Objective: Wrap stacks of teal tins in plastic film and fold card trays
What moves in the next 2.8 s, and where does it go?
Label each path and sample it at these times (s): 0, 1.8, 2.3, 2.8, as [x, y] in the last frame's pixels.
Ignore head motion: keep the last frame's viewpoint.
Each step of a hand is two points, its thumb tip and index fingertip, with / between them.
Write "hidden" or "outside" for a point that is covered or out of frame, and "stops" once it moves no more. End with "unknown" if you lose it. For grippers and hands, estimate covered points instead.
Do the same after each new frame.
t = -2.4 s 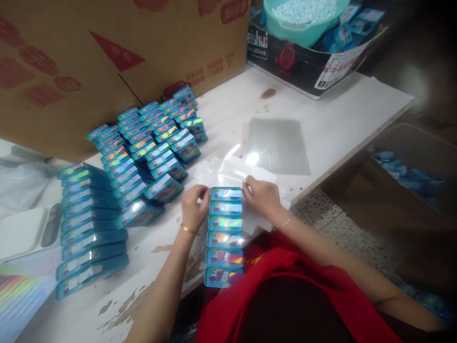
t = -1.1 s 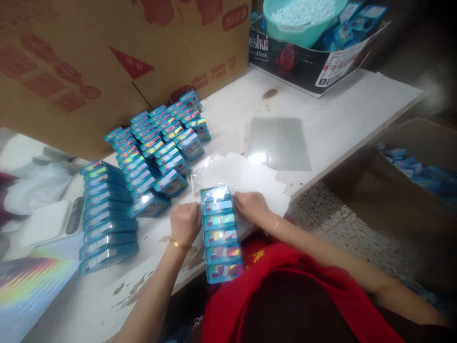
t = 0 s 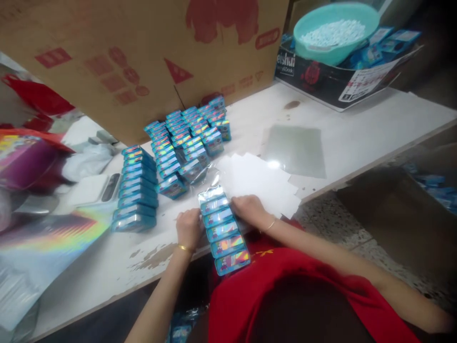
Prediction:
tray of six teal tins: [224, 231] [216, 202] [215, 200] [222, 199]
clear plastic film sleeve: [218, 208] [224, 197] [216, 198] [223, 197]
left hand: [200, 216]/[201, 221] [254, 223]/[254, 227] [180, 209]/[191, 209] [200, 224]/[196, 208]
right hand: [233, 203]/[237, 206] [257, 182]/[255, 182] [246, 195]/[243, 188] [257, 197]/[248, 190]

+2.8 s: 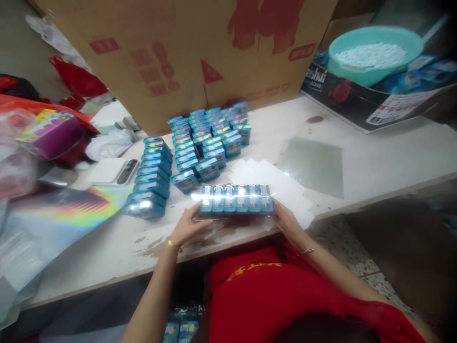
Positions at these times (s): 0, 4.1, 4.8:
white and teal card tray: [273, 186] [264, 189] [265, 190]
left hand: [211, 221]/[207, 205] [263, 243]/[262, 222] [278, 235]/[277, 230]
right hand: [273, 204]/[263, 196] [278, 248]/[268, 212] [294, 230]/[284, 222]

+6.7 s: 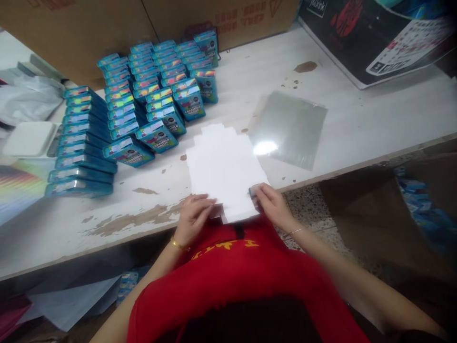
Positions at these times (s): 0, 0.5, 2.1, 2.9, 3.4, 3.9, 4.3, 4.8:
white and teal card tray: [224, 170] [223, 162] [221, 159] [202, 152] [199, 174] [212, 169] [213, 163] [210, 164]
left hand: [209, 208]/[215, 205] [229, 201]/[223, 204] [228, 202]/[207, 176] [233, 199]/[234, 200] [234, 208]/[235, 205] [209, 191]/[205, 196] [213, 182]/[207, 182] [204, 184]/[205, 185]
right hand: [257, 190]/[251, 195] [254, 198]/[240, 188] [238, 194]/[232, 188] [242, 192]/[244, 174] [234, 191]/[232, 180] unknown

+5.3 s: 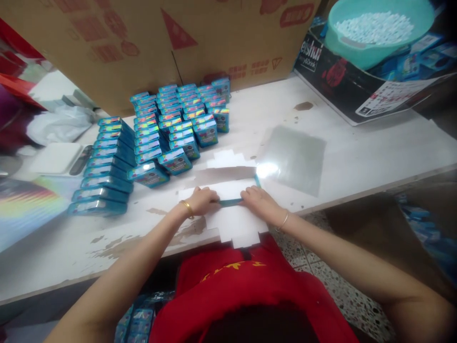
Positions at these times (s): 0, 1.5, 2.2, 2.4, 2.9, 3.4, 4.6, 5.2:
white and teal card tray: [227, 187] [222, 199] [234, 208] [233, 203] [234, 203] [232, 202] [228, 192] [226, 192]
left hand: [220, 206]/[215, 210] [231, 221]/[228, 226] [207, 235]/[222, 231] [218, 241]/[232, 236] [221, 243]/[234, 235] [213, 249]/[226, 232] unknown
right hand: [240, 201]/[245, 200] [246, 202]/[247, 203] [233, 248]/[237, 235] [235, 247]/[242, 233] [238, 240]/[244, 237] [240, 229]/[238, 228] [240, 219]/[239, 202] [233, 222]/[234, 224]

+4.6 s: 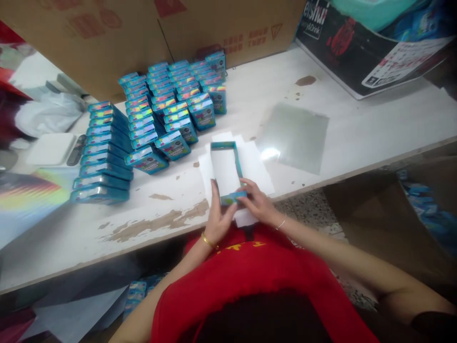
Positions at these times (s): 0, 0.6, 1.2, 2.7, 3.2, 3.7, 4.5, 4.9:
white and teal card tray: [227, 172] [225, 173] [215, 173] [237, 179] [227, 181] [215, 183] [218, 181] [212, 183]
right hand: [240, 198]/[238, 182] [233, 203]/[234, 204] [246, 193]/[244, 180] unknown

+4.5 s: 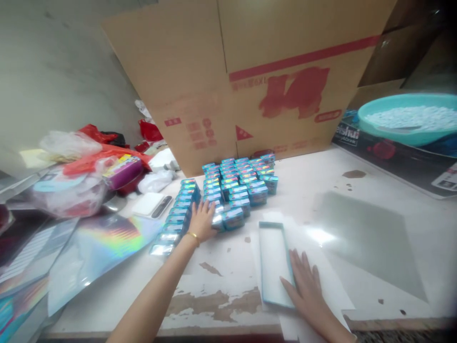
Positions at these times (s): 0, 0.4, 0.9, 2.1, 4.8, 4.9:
white and teal card tray: [276, 264] [268, 264] [272, 272] [272, 278] [264, 258] [269, 264]
pair of teal tins: [216, 218] [213, 217] [250, 233] [267, 240] [260, 222] [260, 222]
left hand: [217, 230]/[215, 202] [214, 227]/[211, 198] [261, 257]/[243, 208] [264, 256]/[273, 226] [269, 302]/[275, 259] [271, 304]/[274, 259]
right hand: [286, 278]/[291, 253] [284, 275]/[283, 249] [292, 277]/[283, 246] [294, 283]/[287, 247] [283, 275]/[276, 252] [289, 283]/[287, 255]

